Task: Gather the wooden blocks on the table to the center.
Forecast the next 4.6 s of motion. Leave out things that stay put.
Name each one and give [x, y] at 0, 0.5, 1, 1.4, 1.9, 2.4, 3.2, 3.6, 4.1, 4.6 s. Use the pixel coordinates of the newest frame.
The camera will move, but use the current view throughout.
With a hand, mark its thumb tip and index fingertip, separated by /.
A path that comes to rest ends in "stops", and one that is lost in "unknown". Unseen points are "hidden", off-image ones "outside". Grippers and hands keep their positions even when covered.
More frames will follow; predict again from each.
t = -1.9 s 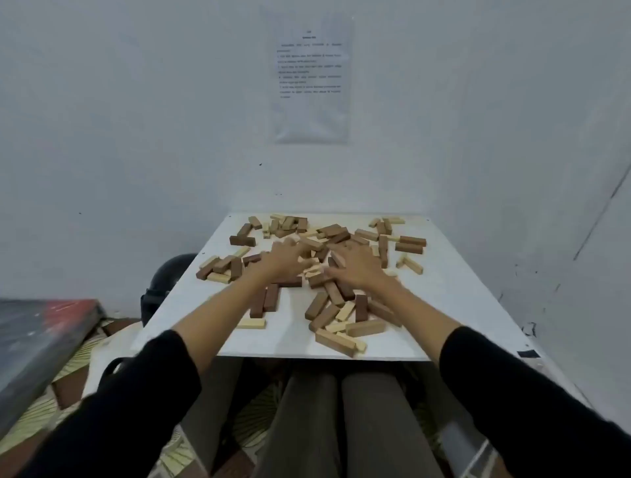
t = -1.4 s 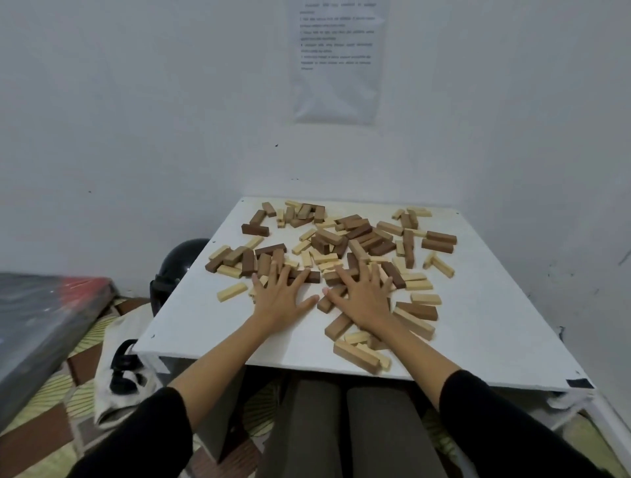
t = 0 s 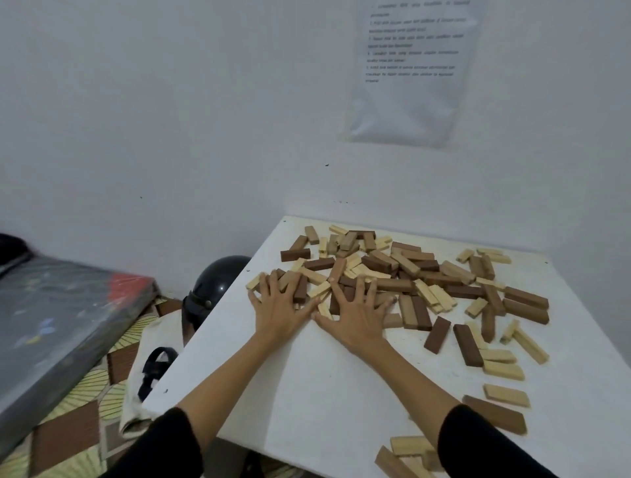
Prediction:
pile of wooden blocks: [385, 281] [397, 274] [397, 281] [399, 286] [399, 286] [402, 273] [391, 276] [391, 276] [396, 284] [392, 282]
left hand: [317, 298]/[297, 271] [335, 277]/[315, 253] [405, 315]/[392, 289] [449, 426]/[444, 387] [445, 368]/[437, 353] [443, 299]/[431, 280] [339, 250]/[318, 238] [362, 267]/[335, 240] [351, 269]/[311, 251] [342, 266]/[318, 253]
right hand: [312, 311]/[333, 275] [331, 284]/[347, 261] [414, 314]/[425, 291] [457, 390]/[459, 357] [471, 364]/[464, 343] [456, 306]/[459, 292] [497, 289]/[518, 279] [445, 295]/[470, 267] [452, 301]/[469, 272] [410, 244]/[422, 235]

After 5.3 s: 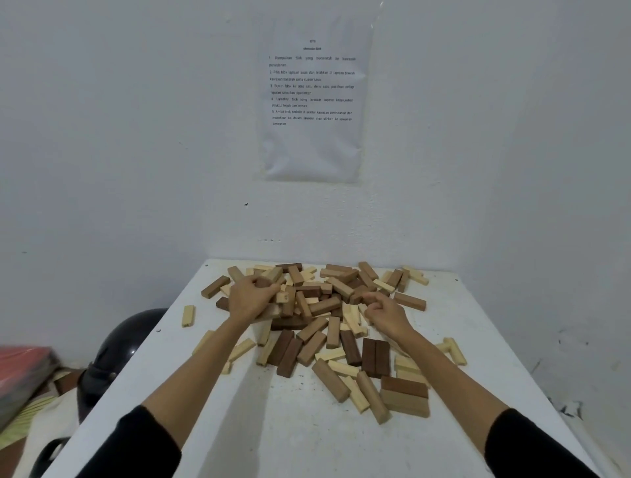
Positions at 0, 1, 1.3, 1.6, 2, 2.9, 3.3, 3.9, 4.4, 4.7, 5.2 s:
pile of wooden blocks: [320, 320] [325, 323] [320, 313] [320, 309] [321, 306] [321, 306] [327, 301] [327, 300] [330, 295] stops
left hand: [278, 283]/[274, 286] [311, 395]/[284, 316] [304, 383]/[280, 309] [286, 350]/[276, 323] [294, 325]/[286, 319] [260, 304]/[243, 313] [279, 308]/[272, 307] [270, 324]/[268, 309] [291, 319]/[301, 312] [315, 313]/[328, 314] [325, 271]/[340, 272]
right hand: [371, 308]/[361, 295] [374, 425]/[380, 337] [379, 380]/[378, 337] [377, 350]/[391, 332] [371, 324]/[383, 319] [312, 376]/[321, 335] [316, 334]/[333, 315] [345, 326]/[356, 315] [326, 324]/[327, 314] [331, 321]/[326, 317] [339, 277]/[325, 273]

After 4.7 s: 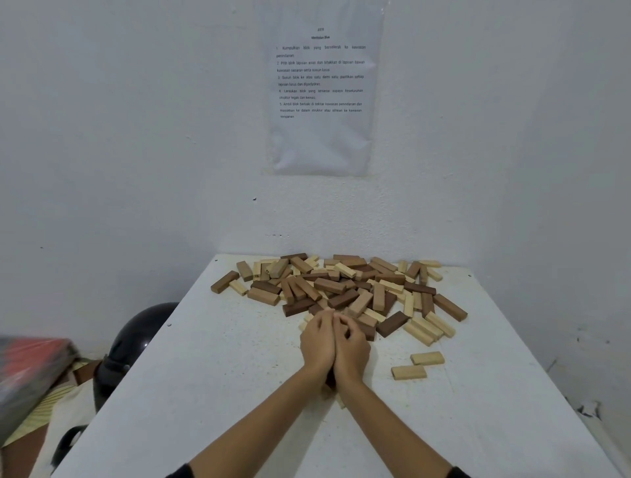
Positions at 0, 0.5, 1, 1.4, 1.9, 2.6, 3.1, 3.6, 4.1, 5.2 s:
left hand: [323, 309]/[337, 310] [334, 267]/[349, 267] [322, 242]/[330, 240] [317, 314]/[294, 300] [366, 366]/[339, 319] [361, 373]/[343, 332] [363, 379]/[341, 343] [371, 383]/[356, 362] [373, 408]/[362, 372] [366, 400]/[363, 378]
right hand: [340, 317]/[335, 313] [348, 273]/[334, 269] [347, 241]/[337, 237] [410, 296]/[407, 297] [365, 362]/[377, 325] [366, 358]/[382, 348] [356, 355]/[378, 337] [358, 353]/[390, 345] [358, 353]/[387, 334] [365, 347]/[362, 326]

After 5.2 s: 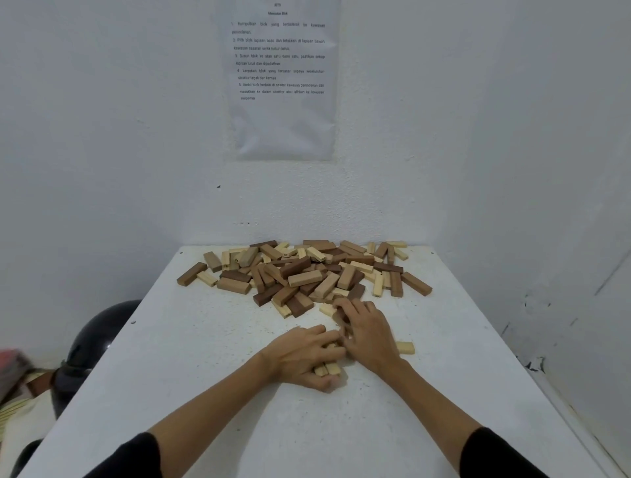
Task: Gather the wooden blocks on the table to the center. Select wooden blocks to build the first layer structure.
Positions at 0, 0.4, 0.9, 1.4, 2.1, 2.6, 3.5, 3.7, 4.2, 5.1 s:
light tan wooden block: hidden hidden hidden hidden hidden hidden [307, 278] [307, 277] [309, 273] [263, 381]
left hand: [340, 375]/[337, 355] [321, 279]/[315, 279] [313, 253]/[307, 246] [367, 426]/[371, 377] [336, 378]/[311, 321] [323, 321]/[322, 299] [311, 275]/[305, 263] [312, 279]/[310, 259] [310, 278]/[304, 262] [272, 375]/[249, 376]
right hand: [337, 326]/[334, 306] [331, 290]/[333, 284] [326, 260]/[321, 244] [349, 312]/[346, 307] [338, 364]/[341, 311] [342, 305]/[331, 290] [326, 266]/[323, 251] [330, 272]/[321, 256] [328, 271]/[329, 259] [284, 389]/[288, 368]

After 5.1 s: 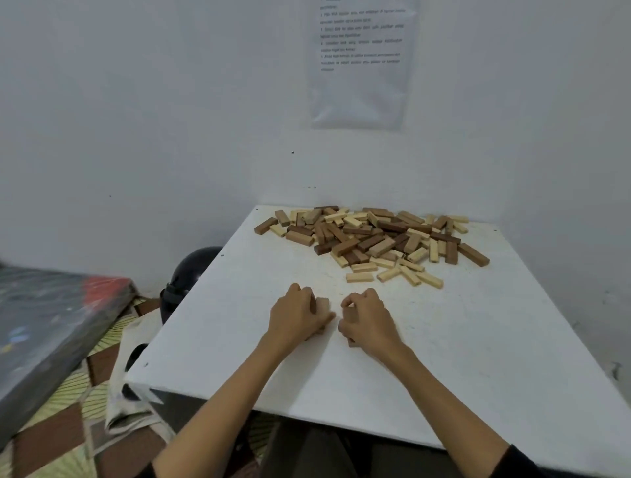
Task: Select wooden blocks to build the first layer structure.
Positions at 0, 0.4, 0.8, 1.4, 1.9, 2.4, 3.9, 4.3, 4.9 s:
dark brown wooden block: hidden [313, 323] [315, 315] [317, 310] stops
light tan wooden block: [322, 309] [327, 315] [330, 315] [331, 316] [330, 314] [331, 316] [327, 323] stops
left hand: [331, 305]/[311, 304] [318, 351]/[318, 300] [317, 337]/[330, 283] [325, 331]/[336, 280] [327, 334]/[338, 276] [327, 334]/[339, 275] [355, 239]/[354, 233] [356, 243]/[356, 234] [379, 267]/[360, 235]
right hand: [339, 317]/[344, 303] [342, 353]/[332, 293] [329, 339]/[326, 286] [334, 339]/[330, 283] [325, 333]/[328, 282] [328, 338]/[330, 280] [364, 258]/[370, 235] [381, 270]/[373, 238] [376, 263]/[358, 228]

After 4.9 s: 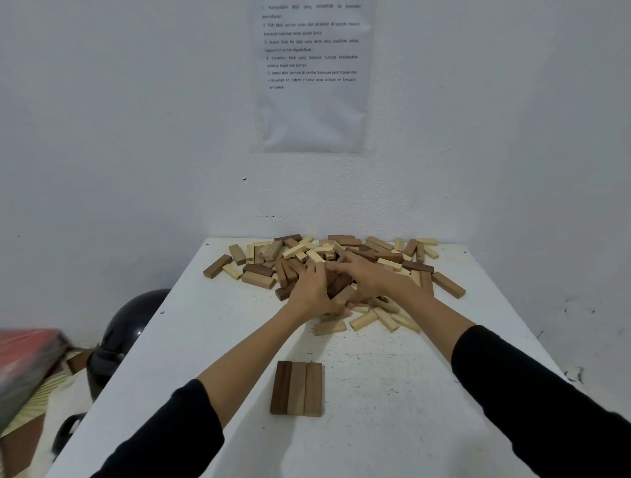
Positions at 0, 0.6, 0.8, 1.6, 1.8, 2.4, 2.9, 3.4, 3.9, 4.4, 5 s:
set of three wooden blocks: [340, 288] [335, 291] [335, 291] [333, 289] [340, 289] [373, 381] [374, 389] stops
left hand: [350, 310]/[326, 273] [337, 315]/[327, 275] [334, 315]/[327, 276] [332, 315]/[328, 272] [341, 315]/[335, 271] [373, 418]/[374, 347] [373, 418]/[373, 362] [365, 420]/[364, 344] [356, 418]/[361, 344] [366, 419]/[363, 348] [365, 421]/[356, 363]
right hand: [346, 305]/[324, 264] [342, 311]/[327, 274] [338, 313]/[328, 279] [336, 311]/[326, 270] [341, 312]/[334, 274] [372, 410]/[365, 356] [403, 397]/[394, 380] [406, 391]/[402, 373] [397, 414]/[381, 354] [385, 412]/[371, 345] [377, 417]/[368, 365]

